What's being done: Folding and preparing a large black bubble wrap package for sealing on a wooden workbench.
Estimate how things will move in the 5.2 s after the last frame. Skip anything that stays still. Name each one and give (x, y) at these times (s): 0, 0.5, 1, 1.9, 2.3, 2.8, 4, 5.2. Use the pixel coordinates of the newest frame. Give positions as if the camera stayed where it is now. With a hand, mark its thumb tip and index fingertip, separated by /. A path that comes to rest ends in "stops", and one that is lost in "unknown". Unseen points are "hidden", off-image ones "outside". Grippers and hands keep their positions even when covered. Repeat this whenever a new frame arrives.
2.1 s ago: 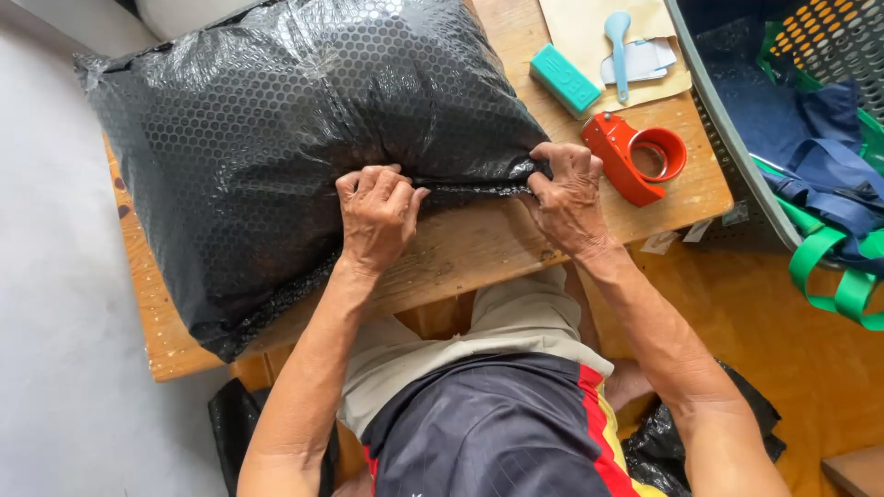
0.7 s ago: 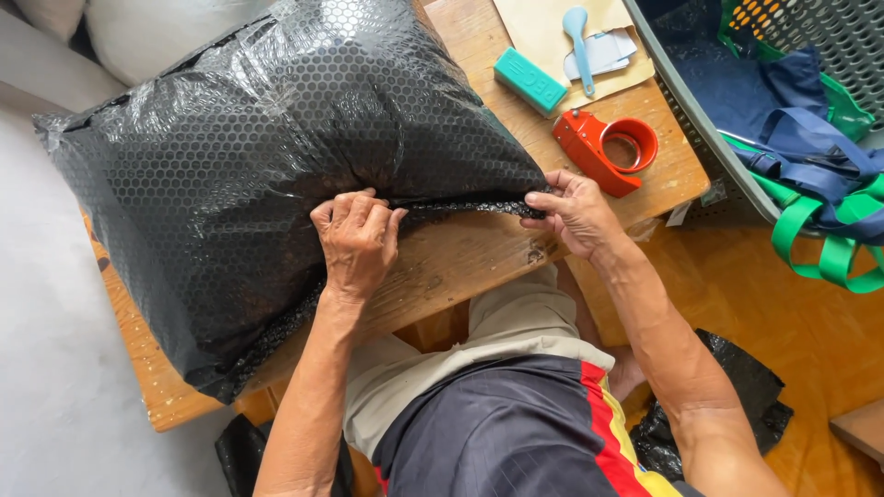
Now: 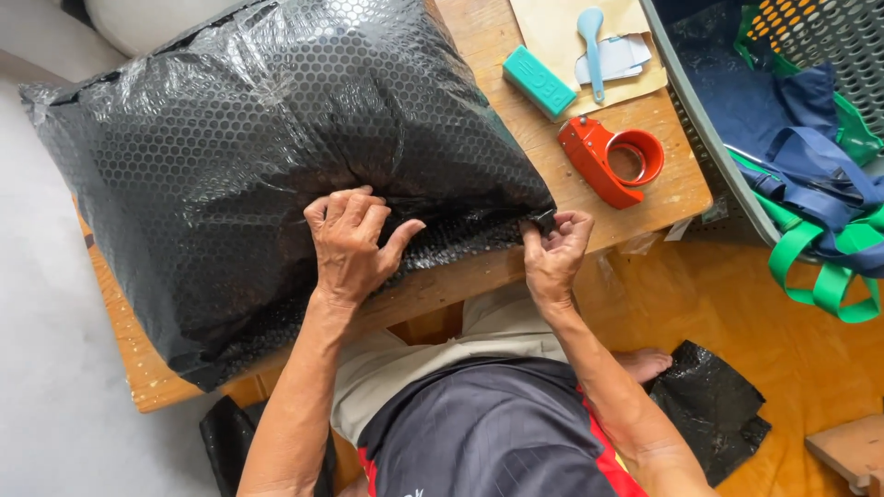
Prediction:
black bubble wrap package: (269, 168) (284, 185) (287, 181) (288, 183) stops
left hand: (418, 217)/(386, 220) (541, 233)/(541, 229) (522, 206)/(528, 203) (499, 212)/(504, 201) (412, 231)/(372, 229) (405, 239)/(383, 258) (417, 226)/(418, 221) (421, 229)/(413, 231)
right hand: (528, 224)/(559, 219) (542, 229)/(567, 214) (542, 227)/(548, 216) (539, 224)/(546, 200) (540, 221)/(546, 200) (542, 216)/(548, 198) (535, 210)/(546, 208) (431, 291)/(428, 290)

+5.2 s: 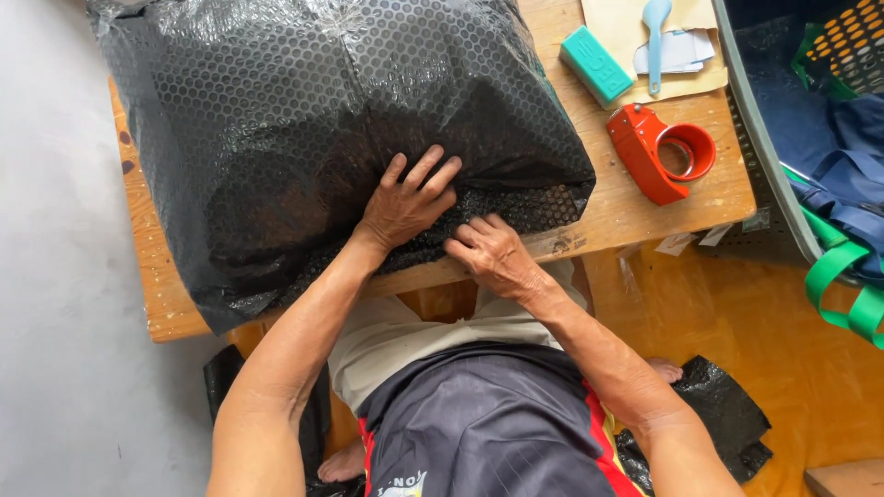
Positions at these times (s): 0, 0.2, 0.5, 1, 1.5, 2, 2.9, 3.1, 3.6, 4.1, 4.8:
left hand: (454, 189)/(445, 190) (452, 187)/(449, 181) (448, 187)/(446, 183) (444, 194)/(444, 194) (424, 188)/(428, 181) (413, 179)/(406, 168) (416, 183)/(413, 180) (407, 186)/(409, 180) (416, 183)/(410, 178) stops
right hand: (456, 249)/(453, 250) (453, 247)/(458, 253) (451, 246)/(450, 248) (447, 227)/(442, 225) (436, 212)/(434, 211) (433, 210)/(434, 208) (443, 196)/(436, 198) (433, 183)/(434, 184) (446, 172)/(448, 167) (453, 161)/(455, 171) (442, 183)/(452, 165)

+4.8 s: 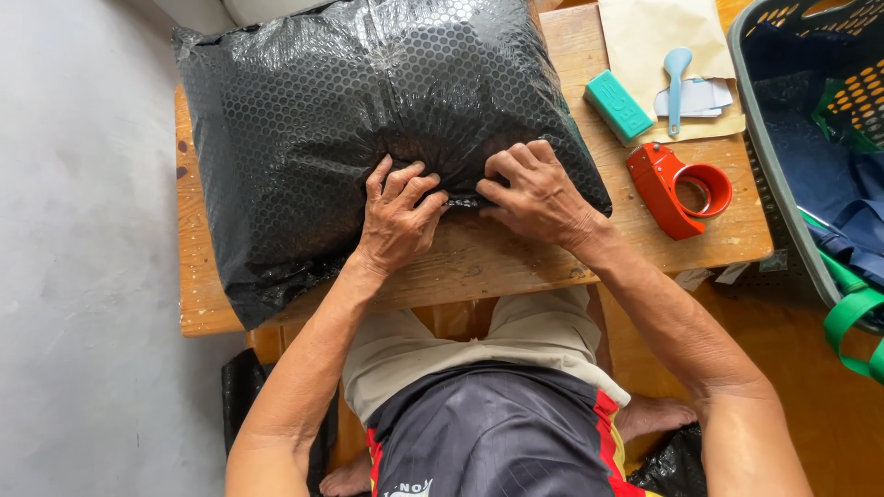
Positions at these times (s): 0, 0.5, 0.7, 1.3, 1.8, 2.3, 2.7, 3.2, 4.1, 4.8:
black bubble wrap package: (376, 135) (374, 136) (373, 137) (375, 136) (376, 134) (374, 136) (367, 142) (381, 140) (374, 144) (359, 141)
strip of clear tape: hidden hidden hidden hidden hidden hidden hidden hidden (659, 286) (465, 206)
left hand: (448, 200)/(442, 201) (447, 201)/(441, 195) (445, 191)/(439, 193) (466, 195)/(451, 179) (462, 180)/(446, 192) (459, 172)/(442, 182) (467, 172)/(446, 181) (473, 171)/(449, 182) (476, 167)/(450, 178) (467, 173)/(447, 178)
right hand: (472, 201)/(482, 186) (476, 186)/(487, 185) (478, 185)/(485, 181) (476, 179)/(490, 173) (474, 176)/(483, 166) (478, 169)/(505, 151) (483, 174)/(506, 157) (660, 278)/(651, 281) (655, 293)/(658, 299) (475, 214)/(480, 199)

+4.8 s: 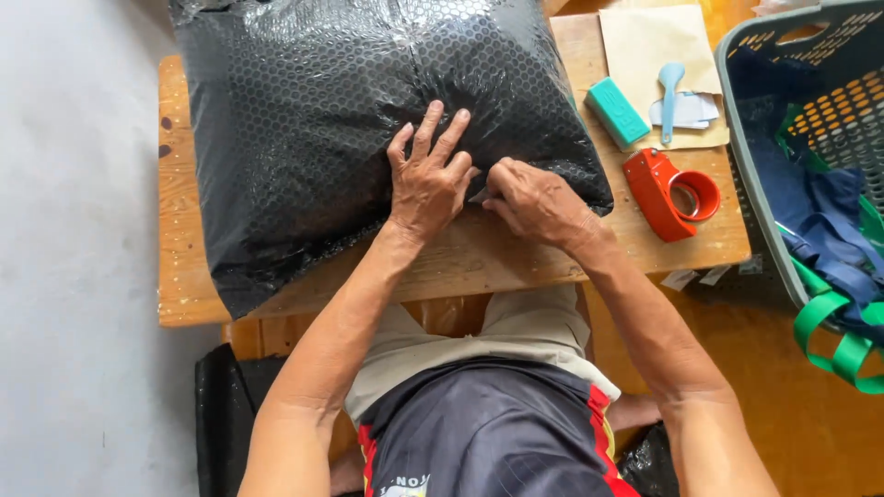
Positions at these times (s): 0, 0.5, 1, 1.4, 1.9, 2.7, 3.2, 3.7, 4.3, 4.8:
black bubble wrap package: (376, 121) (372, 122) (372, 119) (374, 118) (376, 118) (378, 115) (381, 118) (381, 116) (380, 119) (384, 105)
left hand: (482, 162)/(462, 166) (479, 160)/(460, 162) (479, 153)/(458, 158) (477, 168)/(457, 160) (475, 168)/(454, 166) (470, 161)/(453, 163) (467, 161)/(469, 156) (465, 163)/(476, 153) (470, 171)/(476, 153) (410, 218)/(397, 194)
right hand: (487, 204)/(494, 188) (491, 183)/(498, 173) (489, 170)/(493, 162) (488, 168)/(492, 154) (487, 169)/(493, 160) (468, 152)/(506, 138) (482, 159)/(509, 144) (481, 165)/(507, 145) (490, 166)/(507, 146) (488, 152)/(509, 145)

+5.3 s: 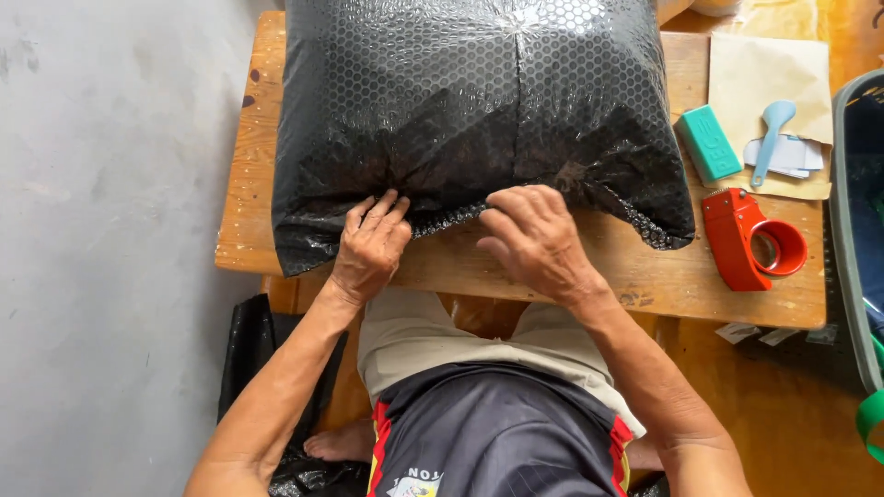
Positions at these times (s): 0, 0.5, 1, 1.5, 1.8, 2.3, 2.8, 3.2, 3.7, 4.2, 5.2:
black bubble wrap package: (477, 104) (490, 120) stops
left hand: (404, 222)/(404, 228) (440, 258)/(442, 254) (419, 265)/(424, 269) (441, 278)/(424, 268) (360, 307)/(326, 307) (377, 305)/(347, 306) (370, 274)/(332, 266) (359, 264)/(335, 262) (366, 267)/(345, 274) (353, 288)/(349, 294) (369, 260)/(342, 266)
right hand: (476, 237)/(482, 214) (474, 247)/(460, 242) (453, 253)/(435, 240) (452, 253)/(435, 237) (449, 261)/(428, 238) (419, 271)/(397, 256) (421, 269)/(406, 263) (410, 287)/(415, 293) (411, 286)/(405, 282) (422, 288)/(408, 280) (411, 287)/(403, 282)

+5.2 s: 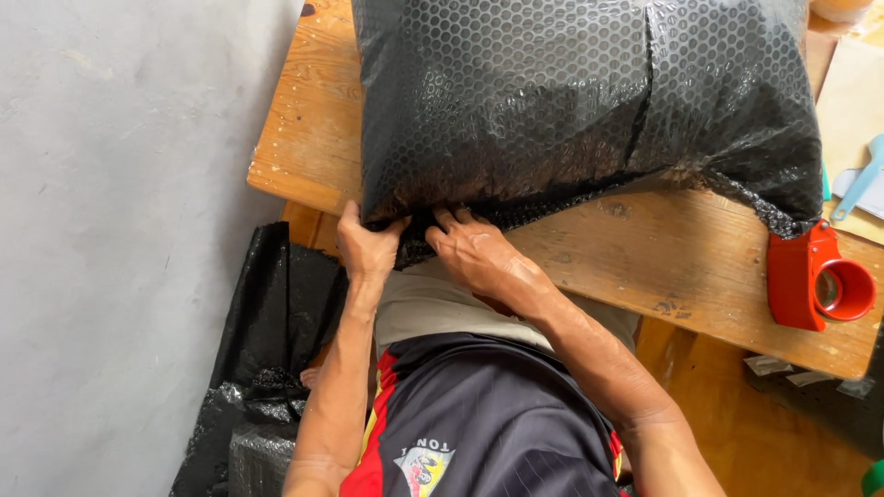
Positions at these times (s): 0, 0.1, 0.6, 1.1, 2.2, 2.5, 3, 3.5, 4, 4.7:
black bubble wrap package: (577, 90) (576, 89) (578, 87) (581, 89) (593, 73) stops
left hand: (407, 213)/(378, 213) (403, 214)/(376, 215) (424, 224)/(357, 193) (525, 184)/(511, 189) (522, 196)/(521, 179) (508, 190)/(507, 176) (512, 182)/(499, 184) (509, 182)/(498, 186) (508, 182)/(498, 185) (511, 172)/(506, 170)
right hand: (445, 250)/(437, 242) (450, 245)/(446, 239) (486, 234)/(474, 223) (537, 208)/(531, 212) (527, 182)/(540, 195) (514, 183)/(520, 193) (530, 177)/(549, 168) (523, 189)/(536, 183) (522, 175)/(536, 181) (528, 166)/(544, 162)

